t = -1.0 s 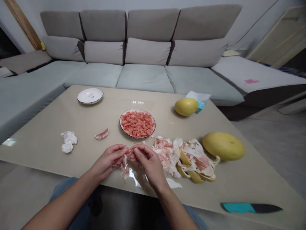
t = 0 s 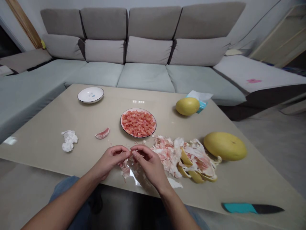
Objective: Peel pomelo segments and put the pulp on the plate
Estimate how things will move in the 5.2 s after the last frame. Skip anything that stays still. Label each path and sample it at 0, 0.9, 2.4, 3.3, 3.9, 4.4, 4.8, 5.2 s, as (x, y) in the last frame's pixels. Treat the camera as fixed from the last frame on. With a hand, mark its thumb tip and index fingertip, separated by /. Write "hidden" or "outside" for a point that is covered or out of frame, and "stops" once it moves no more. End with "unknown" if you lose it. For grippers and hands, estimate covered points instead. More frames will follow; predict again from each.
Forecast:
pink pomelo segment with loose membrane: (128, 156) (127, 157) (122, 159) (127, 153) (123, 152) (125, 152) (128, 155) (125, 151)
left hand: (131, 153)/(130, 157) (130, 154)/(127, 157) (127, 147)/(132, 148) (131, 152)/(130, 148) (132, 154)/(129, 150) (132, 154)/(131, 150) (130, 151)/(130, 149) (132, 151)/(130, 148)
right hand: (133, 151)/(131, 151) (131, 153)/(129, 152) (137, 147)/(137, 154) (130, 154)/(129, 152) (132, 152)/(129, 153) (132, 150)/(131, 157) (134, 150)/(131, 156) (136, 151)/(133, 151)

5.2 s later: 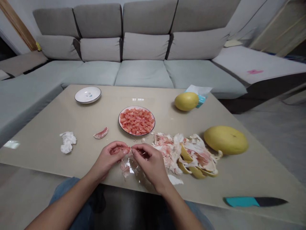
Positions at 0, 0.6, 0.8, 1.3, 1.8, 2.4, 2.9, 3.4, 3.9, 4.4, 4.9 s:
pink pomelo segment with loose membrane: (122, 151) (121, 151) (120, 152) (121, 153) (125, 152) (129, 151) (143, 139) (131, 151) (126, 150) (128, 152) (128, 152)
left hand: (129, 150)/(128, 147) (128, 150)/(127, 148) (129, 152)/(128, 150) (129, 153)/(127, 152) (130, 153)/(127, 152) (131, 155)/(129, 154) (137, 122)/(135, 118) (132, 149)/(132, 148) (127, 148)/(127, 148) (130, 152)/(131, 149) (129, 148)/(128, 148)
right hand: (134, 150)/(131, 150) (130, 152)/(128, 152) (131, 154)/(128, 153) (129, 154)/(128, 156) (131, 147)/(129, 151) (134, 143)/(133, 147) (144, 135)/(144, 138) (133, 148)/(129, 150) (129, 150)/(125, 153) (130, 154)/(130, 158) (130, 151)/(130, 154)

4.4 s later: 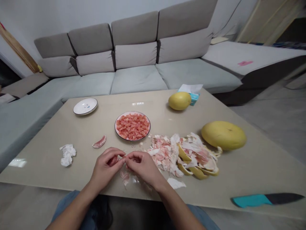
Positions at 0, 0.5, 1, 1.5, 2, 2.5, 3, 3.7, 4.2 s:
pink pomelo segment with loose membrane: (122, 158) (122, 159) (120, 158) (115, 160) (131, 155) (128, 159) (124, 159) stops
left hand: (124, 159)/(126, 156) (122, 155)/(123, 155) (119, 153)/(122, 152) (117, 152)/(120, 151) (128, 128)/(128, 125) (124, 152)/(127, 151) (122, 154)/(124, 157) (120, 156)/(123, 157) (120, 157)/(123, 159)
right hand: (125, 161)/(125, 165) (123, 158)/(124, 161) (126, 154)/(123, 155) (131, 145)/(124, 153) (129, 151)/(127, 150) (128, 155)/(127, 147) (126, 159)/(124, 150) (121, 158)/(122, 157) (123, 158)/(123, 162)

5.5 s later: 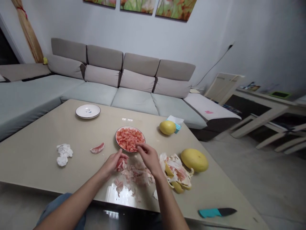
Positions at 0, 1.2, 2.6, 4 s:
pink pomelo segment with loose membrane: (121, 165) (132, 166) (133, 166) (134, 169)
left hand: (123, 149)/(129, 159) (129, 159)/(129, 161) (133, 166)/(135, 163) (133, 162)/(139, 169)
right hand: (139, 146)/(135, 144) (137, 165)/(137, 166) (137, 163)/(135, 167) (140, 170)/(142, 175)

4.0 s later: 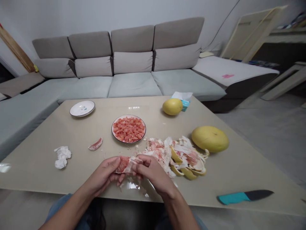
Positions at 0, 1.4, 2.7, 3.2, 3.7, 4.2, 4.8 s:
pink pomelo segment with loose membrane: (125, 165) (120, 164) (117, 158) (119, 158) (119, 159) (121, 160) (123, 166)
left hand: (122, 158)/(132, 164) (118, 157)/(122, 158) (122, 161)/(120, 155) (123, 162)/(123, 155) (123, 162)/(123, 156) (123, 163)/(124, 159) (125, 166)/(126, 158)
right hand: (132, 165)/(135, 171) (131, 158)/(131, 168) (141, 154)/(146, 169) (130, 162)/(127, 160) (132, 163)/(128, 162) (137, 161)/(134, 163) (131, 163)/(127, 164)

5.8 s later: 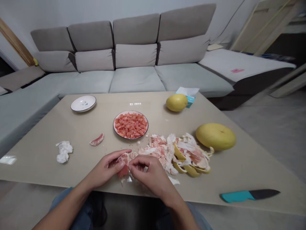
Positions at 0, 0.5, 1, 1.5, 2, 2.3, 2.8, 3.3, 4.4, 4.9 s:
pink pomelo segment with loose membrane: (123, 165) (122, 168) (124, 167) (119, 162) (121, 160) (121, 163) (119, 160) (119, 158) (116, 153) (109, 146)
left hand: (126, 161)/(131, 150) (124, 163)/(126, 162) (129, 165)/(130, 158) (121, 158)/(123, 153) (126, 161)/(128, 152) (125, 164)/(128, 157) (120, 159)/(122, 151) (120, 156)/(122, 148) (121, 156)/(117, 147) (113, 146)/(110, 137)
right hand: (131, 166)/(127, 171) (127, 168)/(126, 171) (127, 167)/(127, 170) (132, 161)/(132, 164) (125, 159)/(131, 173) (126, 158)/(130, 173) (128, 160)/(135, 173) (131, 163)/(133, 176) (128, 163)/(126, 168) (125, 170)/(123, 171)

